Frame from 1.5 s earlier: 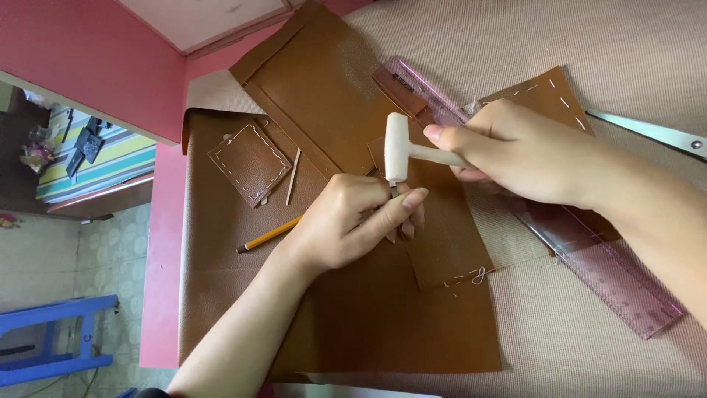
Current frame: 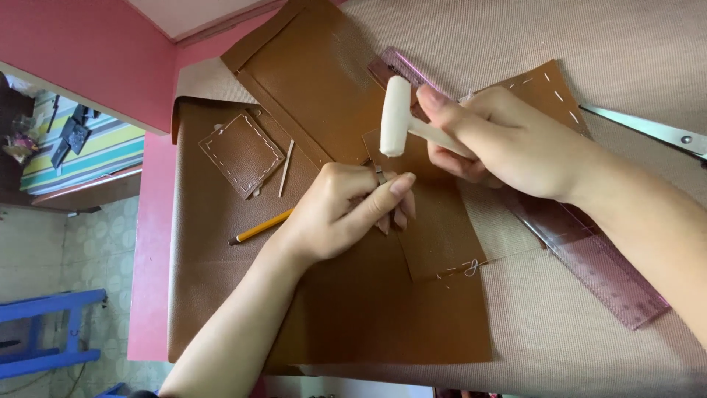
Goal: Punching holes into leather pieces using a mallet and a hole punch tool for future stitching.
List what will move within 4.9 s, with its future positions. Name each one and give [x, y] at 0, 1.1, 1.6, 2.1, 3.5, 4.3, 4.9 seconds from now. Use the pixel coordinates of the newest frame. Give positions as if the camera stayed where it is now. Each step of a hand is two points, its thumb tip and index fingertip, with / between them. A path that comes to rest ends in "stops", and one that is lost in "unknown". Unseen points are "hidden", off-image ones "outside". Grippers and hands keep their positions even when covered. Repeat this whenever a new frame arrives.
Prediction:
small white mallet: [401, 119] [437, 125] [441, 128] [434, 134] [415, 150] [455, 146] [431, 126]
metal hole punch: [383, 184] [397, 200] [396, 201] [396, 201] [391, 208] [396, 189] [392, 190]
right hand: [421, 92]/[477, 164] [403, 194]/[496, 171] [404, 196]/[489, 174] [401, 202]/[490, 174] [396, 196]/[462, 190] [393, 206]/[390, 181] [433, 173]/[433, 157]

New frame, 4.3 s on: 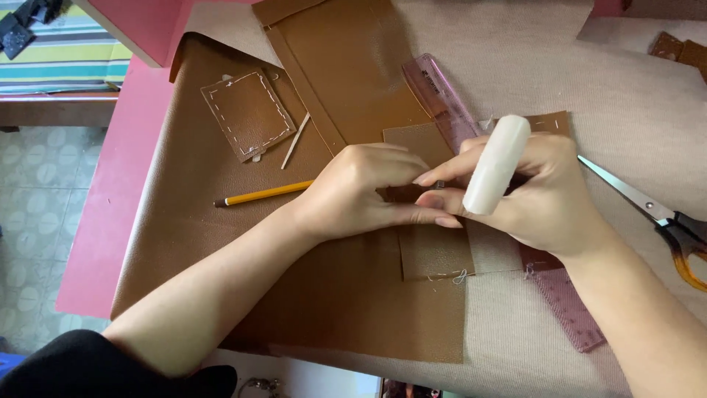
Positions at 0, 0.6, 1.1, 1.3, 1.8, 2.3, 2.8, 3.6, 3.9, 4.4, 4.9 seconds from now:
small white mallet: [497, 165] [479, 140] [450, 167] [451, 171] [463, 176] [461, 178] [460, 177] [469, 183] [461, 189] [495, 182] [482, 189]
left hand: [447, 226]/[420, 206] [440, 214]/[426, 209] [440, 215]/[410, 213] [438, 209]/[415, 208] [440, 212]/[423, 209] [440, 214]/[407, 212] [440, 214]/[420, 211] [441, 213]/[419, 211] [439, 213]/[445, 209] [439, 214]/[422, 215] [436, 213]/[411, 214]
right hand: [420, 206]/[424, 182] [476, 185]/[464, 170] [484, 124]/[480, 167] [480, 120]/[475, 175] [491, 122]/[488, 177] [488, 125]/[489, 182] [482, 124]/[487, 184] [487, 127]/[486, 182] [481, 131]/[483, 185] [507, 130]/[504, 183] [505, 137]/[500, 185]

